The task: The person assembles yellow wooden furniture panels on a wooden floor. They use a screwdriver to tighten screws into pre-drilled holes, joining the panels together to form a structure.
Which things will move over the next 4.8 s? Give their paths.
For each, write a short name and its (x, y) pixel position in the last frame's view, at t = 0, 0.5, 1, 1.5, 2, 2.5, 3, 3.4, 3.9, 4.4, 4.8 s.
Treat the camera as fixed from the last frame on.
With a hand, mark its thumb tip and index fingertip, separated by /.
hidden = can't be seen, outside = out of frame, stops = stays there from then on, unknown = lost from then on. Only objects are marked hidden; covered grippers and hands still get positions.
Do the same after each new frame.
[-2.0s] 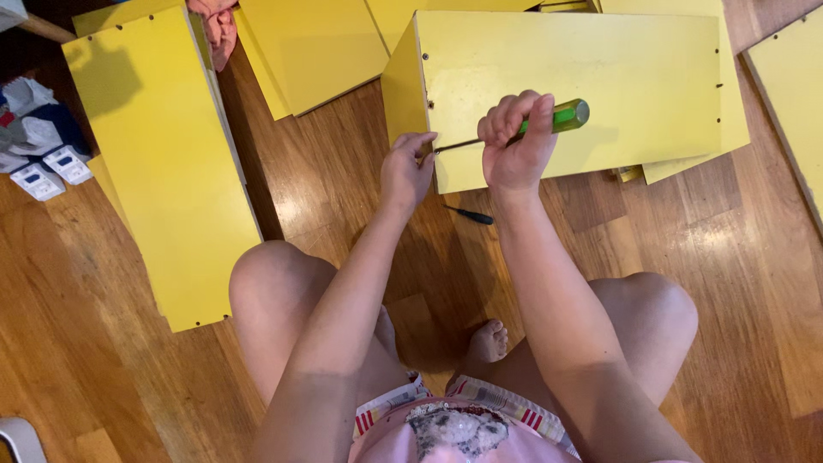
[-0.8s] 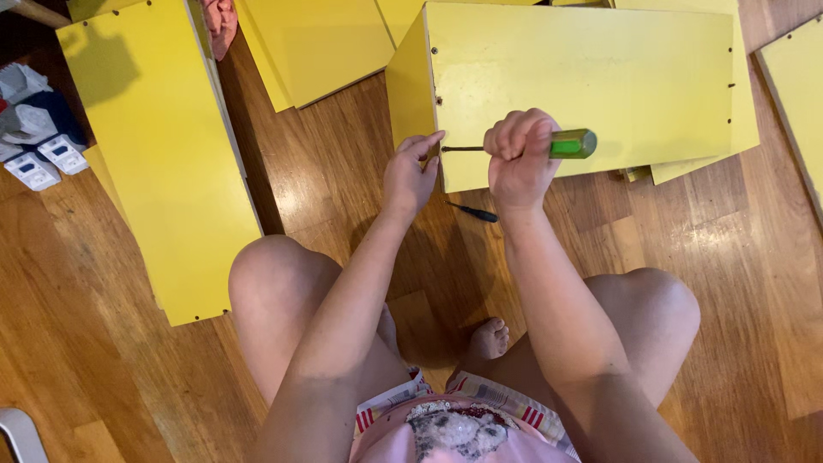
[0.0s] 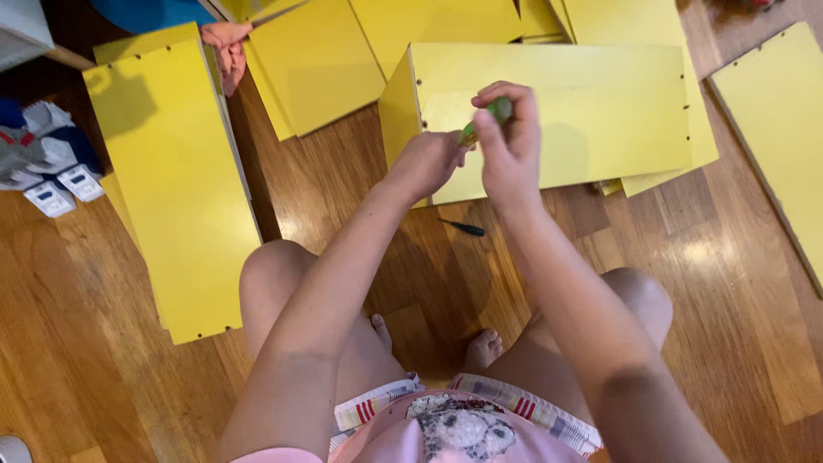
green-handled screwdriver: (478, 126) (486, 139) (496, 147) (504, 167) (498, 183) (499, 169) (499, 173) (499, 175) (471, 172) (479, 178) (490, 174)
left hand: (467, 153)/(458, 159) (463, 156)/(459, 156) (469, 160)/(473, 153) (447, 200)/(407, 198) stops
right hand: (478, 116)/(484, 113) (517, 91)/(512, 137) (496, 153)/(502, 149) (495, 182)/(479, 168) (514, 196)/(478, 180) (497, 180)/(476, 168) (518, 185)/(484, 175) (495, 185)/(478, 174) (484, 176)/(455, 174) (468, 184)/(473, 181) (488, 186)/(469, 172)

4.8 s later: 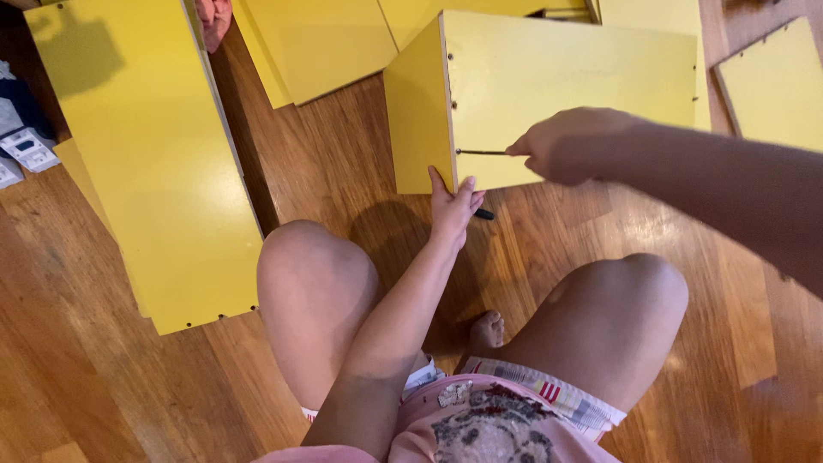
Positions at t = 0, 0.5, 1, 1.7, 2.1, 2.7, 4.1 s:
green-handled screwdriver: (535, 153) (552, 160) (547, 160) (557, 155) (537, 155) (541, 151) (561, 56)
left hand: (469, 177)/(428, 170) (469, 174)/(428, 167) (469, 175)/(429, 166) (469, 199)/(426, 156) (450, 180)/(420, 137) (449, 179)/(420, 135) (461, 162)/(437, 107)
right hand: (534, 165)/(509, 150) (535, 157)/(522, 156) (532, 156)/(517, 157) (544, 155)/(513, 146) (537, 150)/(488, 143) (538, 175)/(491, 145) (571, 66)/(556, 63)

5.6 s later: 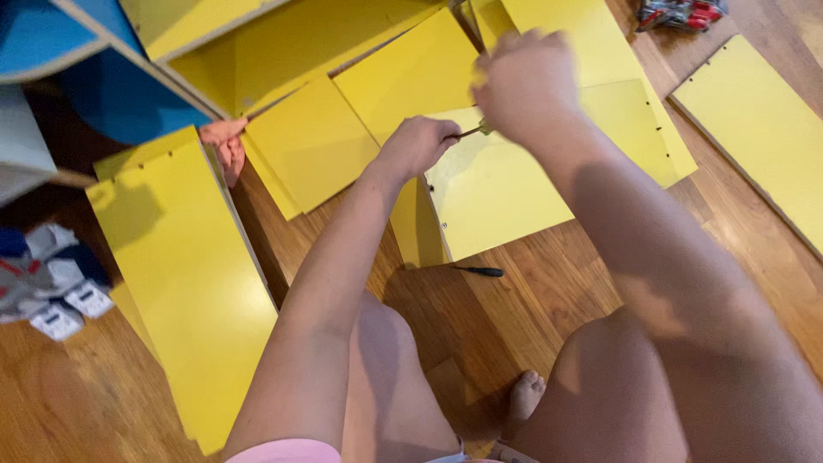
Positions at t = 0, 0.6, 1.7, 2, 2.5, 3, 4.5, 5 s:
green-handled screwdriver: (490, 125) (482, 118) (467, 109) (464, 112) (462, 108) stops
left hand: (455, 141)/(457, 137) (461, 143)/(453, 138) (458, 131)/(445, 133) (456, 134)/(445, 139) (465, 123)/(459, 114) (466, 117)/(466, 108) (464, 114)/(466, 108) (463, 124)/(472, 112)
right hand: (481, 83)/(483, 70) (523, 28)/(519, 78) (492, 67)/(485, 87) (501, 50)/(491, 95) (477, 55)/(473, 77) (486, 55)/(477, 55) (489, 35)/(479, 80) (480, 39)/(484, 86)

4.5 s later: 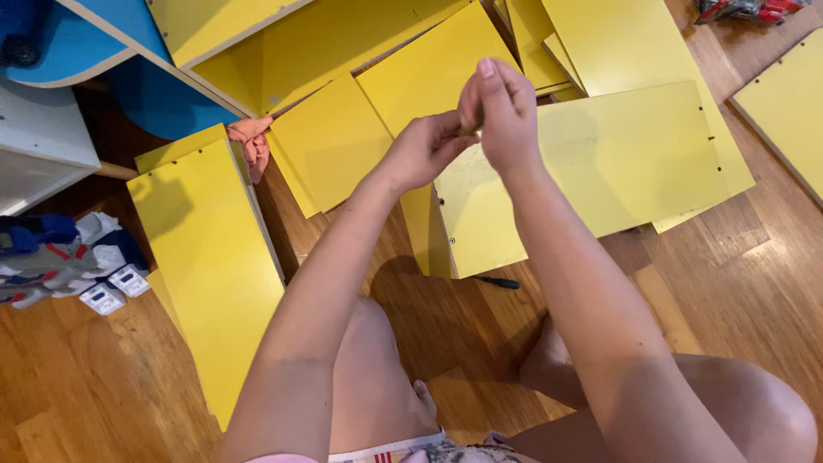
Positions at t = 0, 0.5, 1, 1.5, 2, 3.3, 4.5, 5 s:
left hand: (474, 139)/(477, 132) (474, 148)/(484, 135) (471, 147)/(475, 136) (467, 147)/(477, 126) (476, 146)/(488, 120) (472, 141)/(474, 123) (466, 132)/(475, 116) (479, 150)/(487, 136)
right hand: (494, 65)/(485, 108) (485, 69)/(491, 114) (478, 66)/(481, 113) (491, 68)/(481, 97) (507, 81)/(493, 94) (494, 60)/(486, 95) (495, 53)/(485, 89) (504, 74)/(499, 121)

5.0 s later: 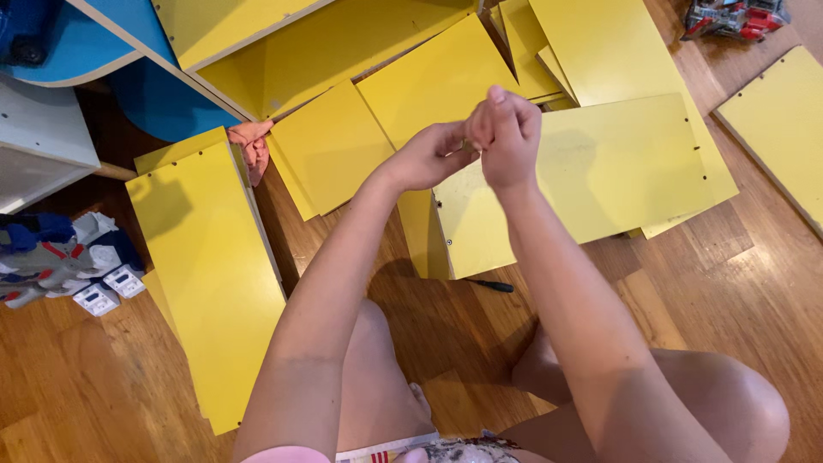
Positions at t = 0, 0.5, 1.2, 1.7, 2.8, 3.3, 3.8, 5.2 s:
green-handled screwdriver: (475, 140) (464, 135) (467, 130) (458, 132) (458, 134) (459, 136) (462, 120) (457, 126)
left hand: (475, 157)/(483, 145) (467, 153)/(467, 134) (463, 148)/(468, 136) (465, 147)/(467, 125) (473, 154)/(477, 128) (468, 149)/(460, 133) (472, 136)/(465, 135) (462, 142)/(459, 142)
right hand: (499, 83)/(494, 128) (481, 65)/(478, 97) (480, 66)/(483, 107) (459, 62)/(466, 97) (471, 62)/(471, 101) (469, 75)/(466, 104) (477, 61)/(467, 78) (458, 75)/(457, 92)

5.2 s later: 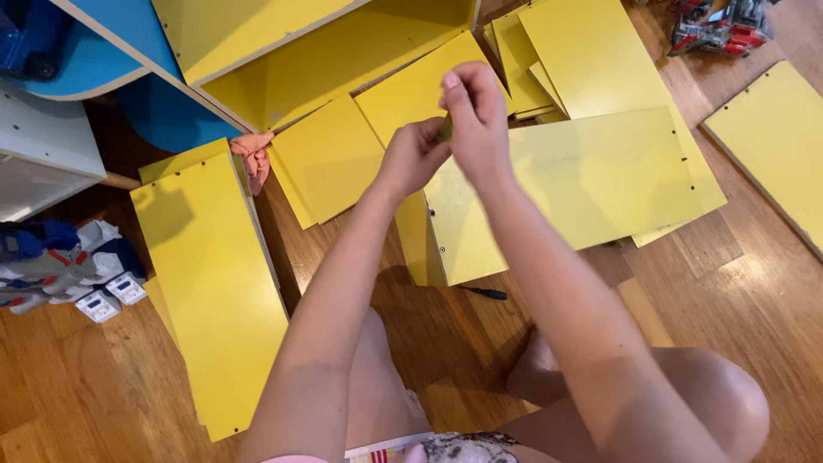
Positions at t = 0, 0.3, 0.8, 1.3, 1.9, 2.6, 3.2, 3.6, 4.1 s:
green-handled screwdriver: (447, 129) (450, 137) (455, 131) (456, 130) (456, 122) (450, 125) (453, 114) (462, 113) (457, 135)
left hand: (453, 144)/(451, 144) (463, 150)/(466, 127) (467, 150)/(468, 133) (468, 148)/(463, 117) (463, 138)/(465, 122) (460, 140)/(441, 137) (456, 131)/(452, 113) (464, 132)/(468, 108) (460, 148)/(461, 133)
right hand: (447, 78)/(446, 94) (454, 63)/(456, 93) (461, 58)/(459, 90) (466, 54)/(468, 96) (460, 58)/(455, 85) (455, 77)/(449, 84) (459, 60)/(450, 68) (474, 61)/(463, 61) (478, 73)/(465, 82)

